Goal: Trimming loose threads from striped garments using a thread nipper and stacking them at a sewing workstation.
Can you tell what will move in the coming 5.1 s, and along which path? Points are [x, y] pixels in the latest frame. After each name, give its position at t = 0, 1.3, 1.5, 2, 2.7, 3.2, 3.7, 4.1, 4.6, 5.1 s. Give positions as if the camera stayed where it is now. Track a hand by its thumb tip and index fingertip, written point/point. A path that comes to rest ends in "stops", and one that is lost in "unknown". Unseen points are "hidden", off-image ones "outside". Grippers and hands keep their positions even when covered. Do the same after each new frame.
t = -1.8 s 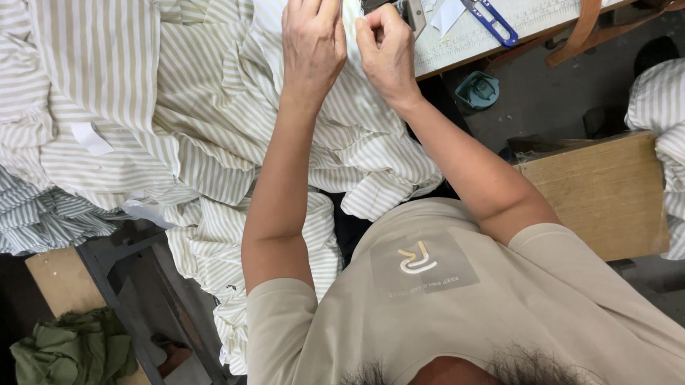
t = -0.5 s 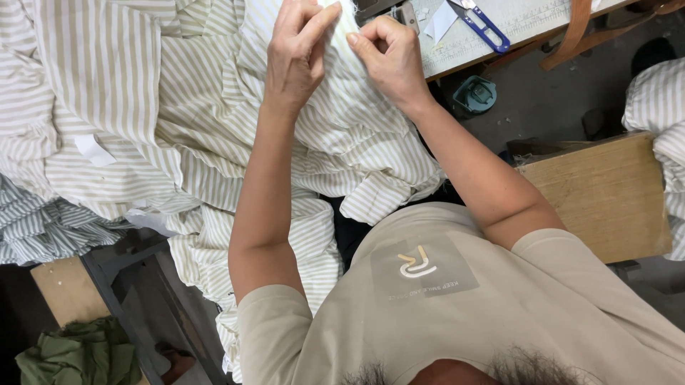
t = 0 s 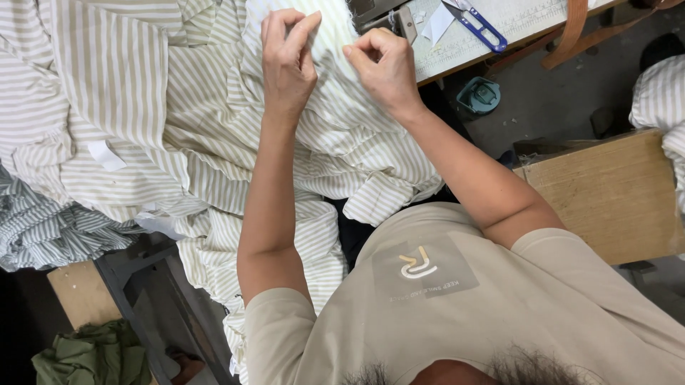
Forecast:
beige and white striped garment: [334, 115] [333, 121] [335, 117] [333, 117] [330, 117] [338, 120] [341, 125] [347, 130] [350, 122] [342, 119]
left hand: [298, 39]/[317, 16] [335, 28]/[336, 9] [333, 33]/[337, 14] [328, 23]/[333, 12] [307, 33]/[305, 24] [299, 91]/[311, 90] [282, 73]/[286, 65] [328, 68]/[327, 63] [344, 64]/[335, 62] [331, 71]/[312, 43]
right hand: [347, 49]/[355, 62] [348, 37]/[356, 52] [349, 42]/[353, 56] [349, 33]/[352, 47] [346, 34]/[348, 46] [350, 33]/[356, 50] [349, 35]/[360, 52] [349, 38]/[361, 54] [350, 38]/[359, 52] [353, 37]/[365, 49]

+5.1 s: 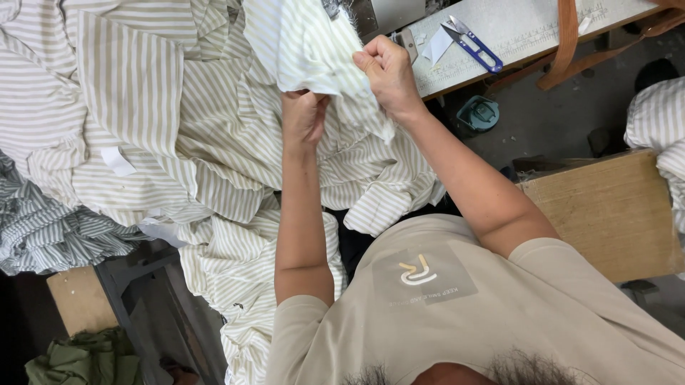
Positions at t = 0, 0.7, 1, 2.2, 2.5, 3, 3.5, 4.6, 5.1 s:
beige and white striped garment: [342, 130] [326, 124] [326, 125] [337, 128] [340, 134] [306, 138] [286, 139] [323, 132] [307, 129]
left hand: [333, 85]/[316, 59] [290, 92]/[292, 75] [280, 72]/[267, 55] [324, 48]/[330, 37] [322, 63]/[326, 48] [355, 117]/[356, 115] [335, 78]/[337, 64] [300, 120]/[284, 109] [199, 97]/[204, 100]
right hand: [354, 54]/[365, 66] [363, 45]/[370, 58] [354, 52]/[358, 67] [347, 52]/[351, 64] [351, 57]/[355, 59] [354, 83]/[349, 84] [346, 64]/[355, 80] [346, 71]/[351, 83] [357, 75]/[367, 90]

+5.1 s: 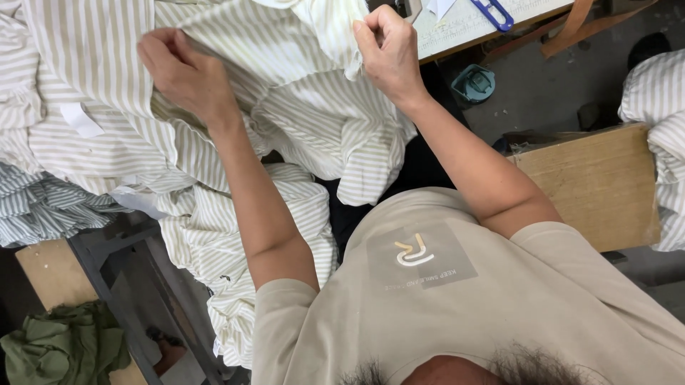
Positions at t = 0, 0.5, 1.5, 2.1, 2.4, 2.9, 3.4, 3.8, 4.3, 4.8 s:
beige and white striped garment: [300, 86] [312, 90] [294, 89] [279, 95] [277, 96] [277, 97] [274, 87] [275, 84] [271, 81] [256, 73]
left hand: [173, 41]/[180, 45] [233, 53]/[229, 47] [331, 71]/[324, 81] [330, 77]/[328, 76] [335, 83]/[338, 77] [336, 85]/[343, 73] [342, 69]/[342, 66] [350, 68]/[356, 62] [359, 53]/[354, 54] [329, 2]/outside
right hand: [357, 23]/[367, 41] [369, 57]/[375, 68] [361, 73]/[374, 63] [347, 80]/[350, 79] [347, 79]/[349, 80] [347, 77]/[346, 77] [359, 64]/[355, 71] [335, 5]/[343, 14] [351, 9]/[354, 20] [350, 4]/[353, 20]

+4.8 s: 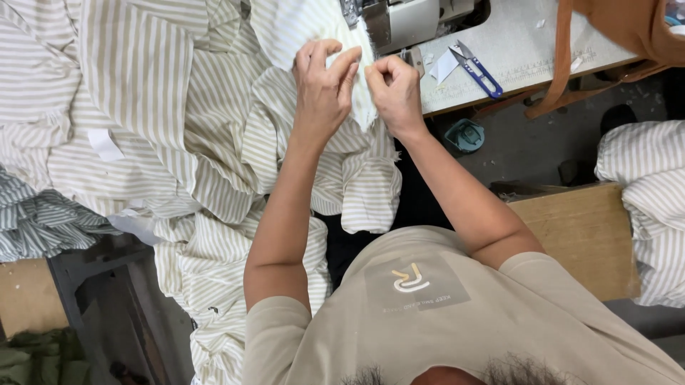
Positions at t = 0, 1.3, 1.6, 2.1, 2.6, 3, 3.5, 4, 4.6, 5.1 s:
beige and white striped garment: [280, 118] [331, 134] [331, 132] [334, 131] [331, 126] [341, 122] [340, 122] [337, 126] [348, 138] [345, 139]
left hand: [353, 66]/[358, 53] [348, 66]/[359, 45] [348, 60]/[359, 39] [346, 53]/[347, 44] [315, 38]/[313, 23] [325, 25]/[332, 24] [318, 30]/[326, 23] [314, 31]/[321, 25] [363, 52]/[369, 46] [350, 61]/[362, 40]
right hand: [369, 67]/[371, 80] [365, 55]/[368, 70] [363, 53]/[367, 65] [363, 52]/[371, 64] [365, 52]/[371, 67] [367, 51]/[373, 63] [368, 53]/[371, 31] [364, 56]/[360, 25] [369, 54]/[359, 27] [365, 64]/[375, 63]

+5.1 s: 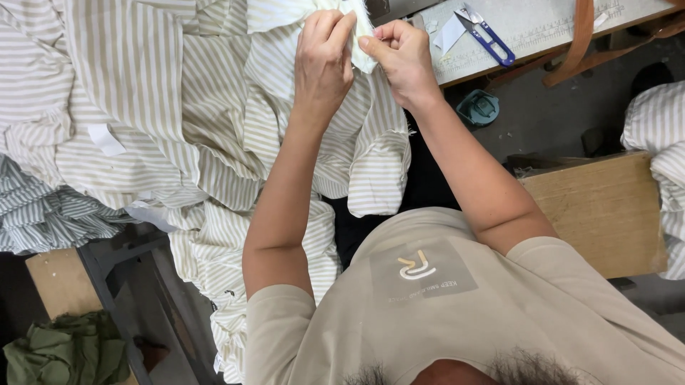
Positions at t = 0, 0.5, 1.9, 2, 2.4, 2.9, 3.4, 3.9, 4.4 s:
beige and white striped garment: [342, 123] [340, 118] [361, 109] [359, 106] [363, 103] [371, 108] [372, 103] [364, 104] [363, 104]
left hand: [342, 39]/[353, 15] [343, 31]/[349, 6] [352, 40]/[358, 36] [339, 44]/[346, 34] [341, 40]/[347, 33] [364, 33]/[361, 32] [365, 31]/[368, 31] [362, 33]/[365, 31] [360, 34]/[362, 33]
right hand: [360, 41]/[371, 39] [359, 31]/[369, 34] [375, 51]/[380, 44] [377, 50]/[382, 46] [375, 43]/[384, 46] [380, 46]/[384, 39] [379, 38]/[386, 27] [374, 39]/[370, 33] [374, 31]/[375, 30]

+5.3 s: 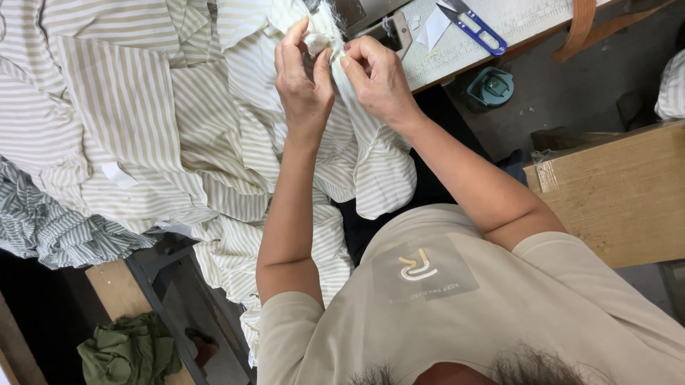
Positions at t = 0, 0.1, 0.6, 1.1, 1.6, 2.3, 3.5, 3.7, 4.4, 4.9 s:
beige and white striped garment: [340, 123] [338, 123] [333, 121] [328, 118] [329, 115] [334, 131] [336, 116] [336, 117] [328, 116] [328, 116]
left hand: [324, 51]/[304, 24] [322, 50]/[307, 25] [318, 55]/[329, 43] [319, 36]/[315, 43] [318, 32]/[314, 46] [323, 45]/[328, 45] [316, 35]/[318, 31] [310, 31]/[315, 21] [312, 30]/[320, 23] [314, 32]/[323, 28]
right hand: [344, 59]/[353, 71] [344, 59]/[353, 71] [343, 58]/[348, 70] [340, 51]/[347, 62] [341, 59]/[350, 69] [337, 71]/[339, 81] [331, 24]/[344, 27] stops

